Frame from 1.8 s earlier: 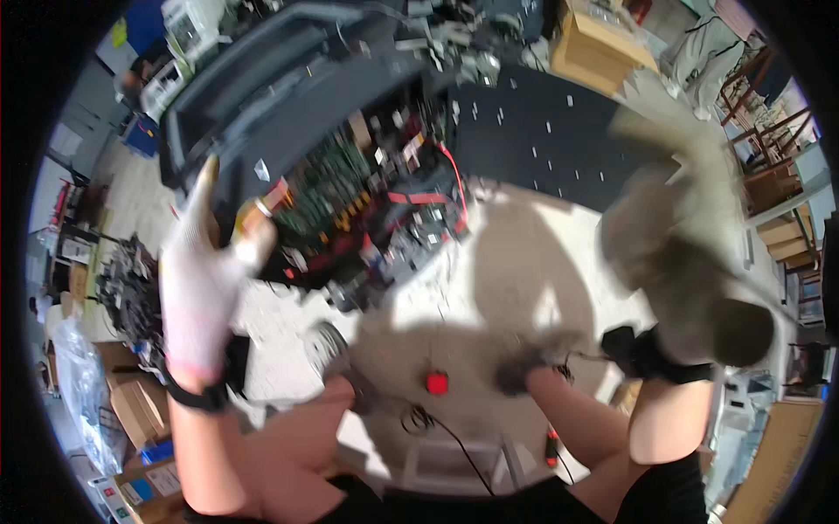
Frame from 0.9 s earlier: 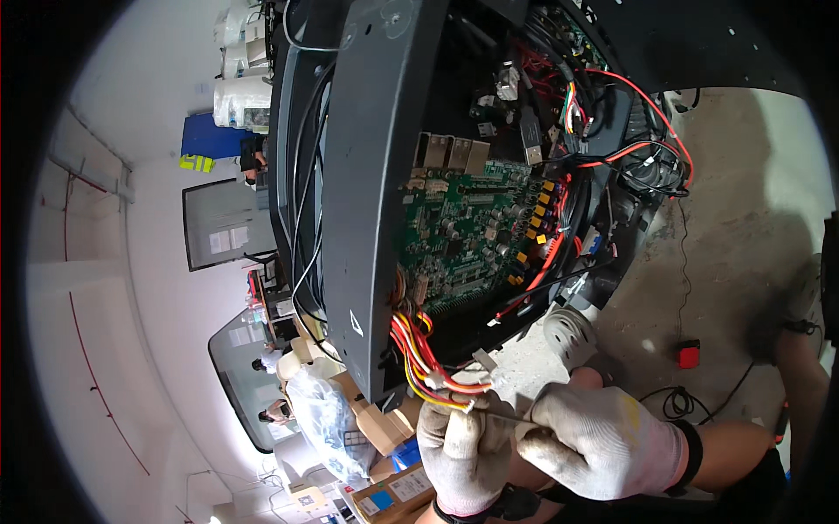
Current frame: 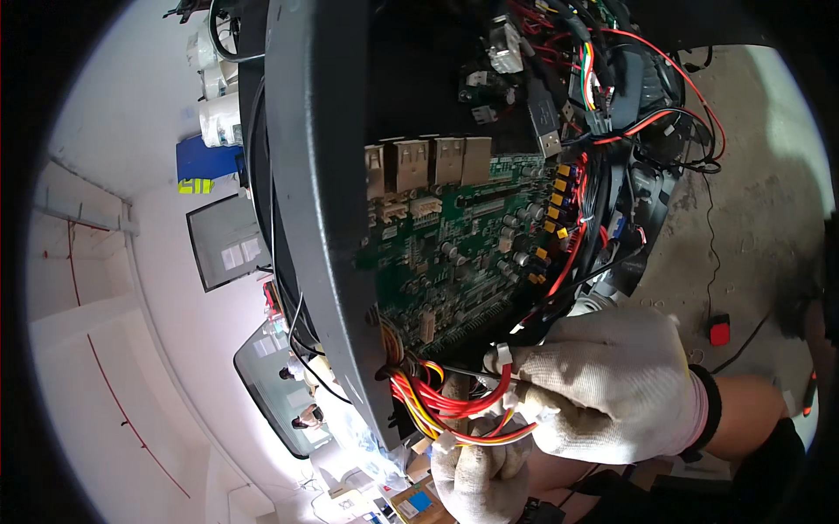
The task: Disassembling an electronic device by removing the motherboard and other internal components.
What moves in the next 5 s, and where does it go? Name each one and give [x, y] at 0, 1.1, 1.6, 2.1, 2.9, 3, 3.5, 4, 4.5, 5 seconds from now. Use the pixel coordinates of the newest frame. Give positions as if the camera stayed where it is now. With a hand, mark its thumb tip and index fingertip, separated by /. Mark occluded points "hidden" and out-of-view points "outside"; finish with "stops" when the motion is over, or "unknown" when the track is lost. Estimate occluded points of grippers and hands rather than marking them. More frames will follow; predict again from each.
black zip tie: [464, 372] hidden hidden hidden [507, 439] [517, 431] [552, 395] [432, 445] [419, 451] [407, 456]
red and yellow wire bundle with white connectors: [446, 403] [457, 404] [444, 372] [437, 367] [398, 441] stops
left hand: [455, 444]/[456, 407] [421, 414]/[337, 390] [442, 380]/[327, 363] [438, 385]/[324, 362] [409, 413]/[331, 364] [408, 417]/[328, 369] [381, 423]/[339, 401] [367, 422]/[326, 397] [380, 417]/[339, 388] [397, 405]/[355, 371]
right hand: [526, 397]/[502, 354] [522, 386]/[535, 368] [461, 354]/[461, 304] [445, 377]/[459, 334] [479, 440]/[488, 415] [516, 445]/[532, 419] [533, 455]/[525, 425] [474, 444]/[480, 407] [433, 484]/[433, 464] [431, 484]/[424, 472]

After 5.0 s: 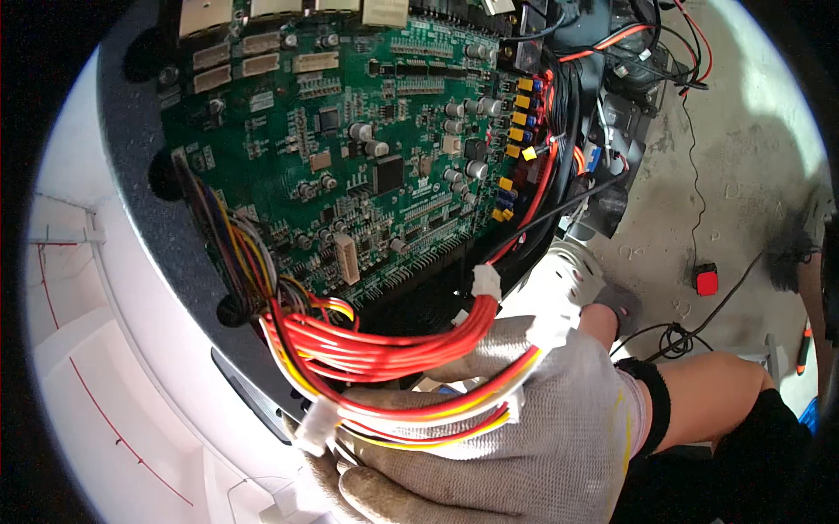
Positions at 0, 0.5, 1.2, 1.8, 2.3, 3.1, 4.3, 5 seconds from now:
black zip tie: [346, 452] [351, 449] [361, 443] hidden hidden hidden hidden hidden
left hand: [349, 382]/[300, 346] [356, 371]/[306, 329] [383, 377]/[334, 325] [415, 438]/[364, 396] [392, 428]/[450, 378] [383, 367]/[457, 367] [394, 310]/[460, 263] [391, 290]/[455, 282]
right hand: [387, 486]/[367, 476] [403, 472]/[387, 458] outside/[390, 502] outside/[428, 500] [541, 401]/[490, 392] [455, 378]/[454, 505] [480, 394]/[520, 388] [452, 402]/[503, 363]

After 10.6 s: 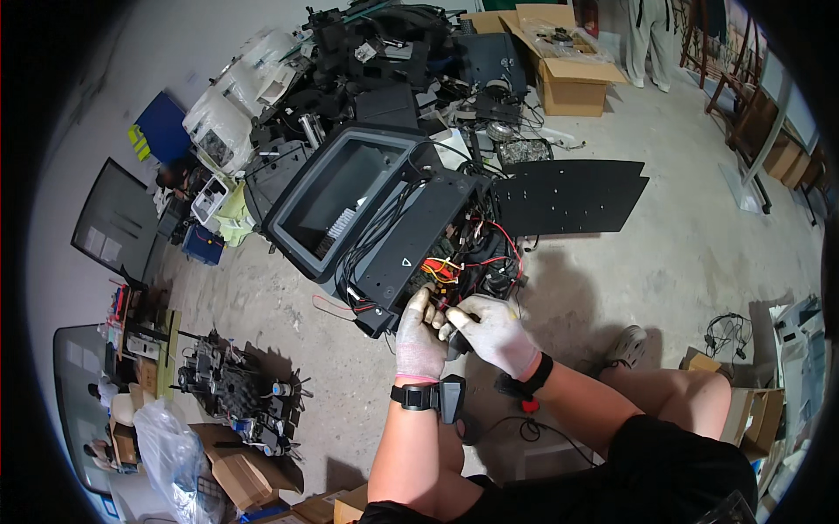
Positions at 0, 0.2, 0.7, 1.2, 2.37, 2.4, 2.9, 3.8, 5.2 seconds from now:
black zip tie: hidden hidden [433, 301] [495, 261] [435, 273] [433, 272] [415, 268] hidden hidden
red and yellow wire bundle with white connectors: [439, 270] [439, 270] [439, 270] [439, 270] [395, 295] [387, 303] [390, 290] [423, 252] [429, 246]
left hand: [421, 291]/[430, 290] [428, 295]/[439, 294] [432, 300]/[442, 298] [445, 279]/[463, 289] [397, 298]/[419, 313] [394, 303]/[407, 321] [408, 297]/[418, 306] [440, 229]/[454, 227] [447, 229]/[457, 232]
right hand: [452, 315]/[454, 320] [451, 326]/[451, 323] [458, 318]/[462, 323] [516, 280]/[518, 278] [463, 281]/[469, 278] [461, 281]/[468, 278] [454, 280]/[458, 273] [460, 250]/[457, 237] [474, 229]/[470, 247]

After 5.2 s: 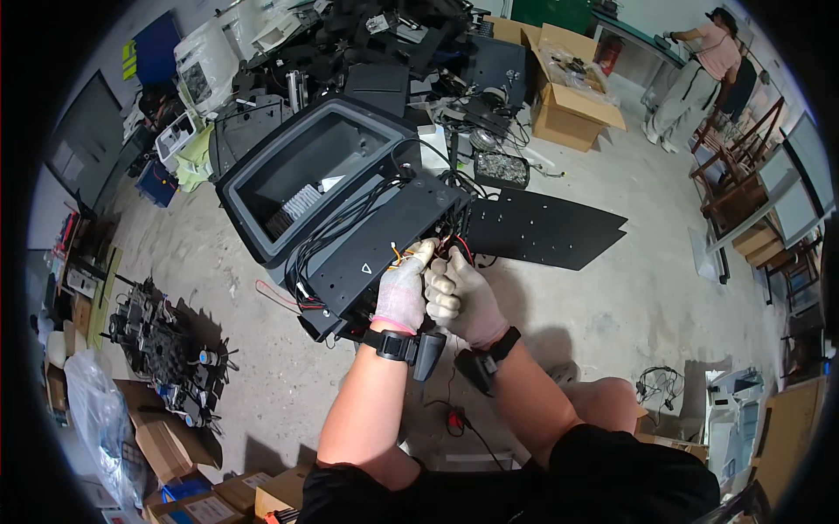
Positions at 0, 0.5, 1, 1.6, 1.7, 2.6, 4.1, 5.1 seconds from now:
right hand: [452, 250]/[446, 269] [442, 259]/[443, 261] [442, 264]/[440, 253] [431, 258]/[426, 257] [431, 257]/[427, 255] [449, 242]/[441, 272] [452, 238]/[442, 260] [437, 239]/[427, 254]

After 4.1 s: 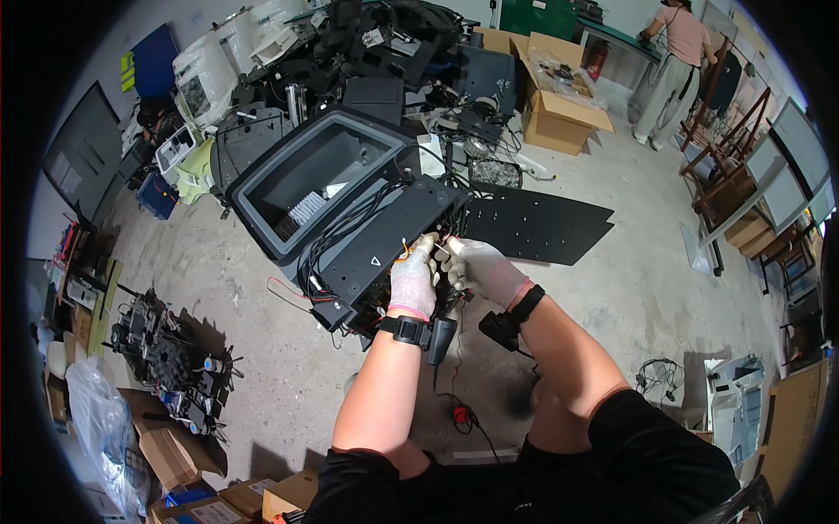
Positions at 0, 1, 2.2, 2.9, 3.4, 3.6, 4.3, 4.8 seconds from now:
right hand: [453, 236]/[444, 256] [439, 236]/[430, 250] [435, 249]/[430, 255] [434, 247]/[434, 253] [447, 232]/[442, 264] [443, 260]/[455, 264] [450, 246]/[449, 264] [443, 243]/[445, 261]

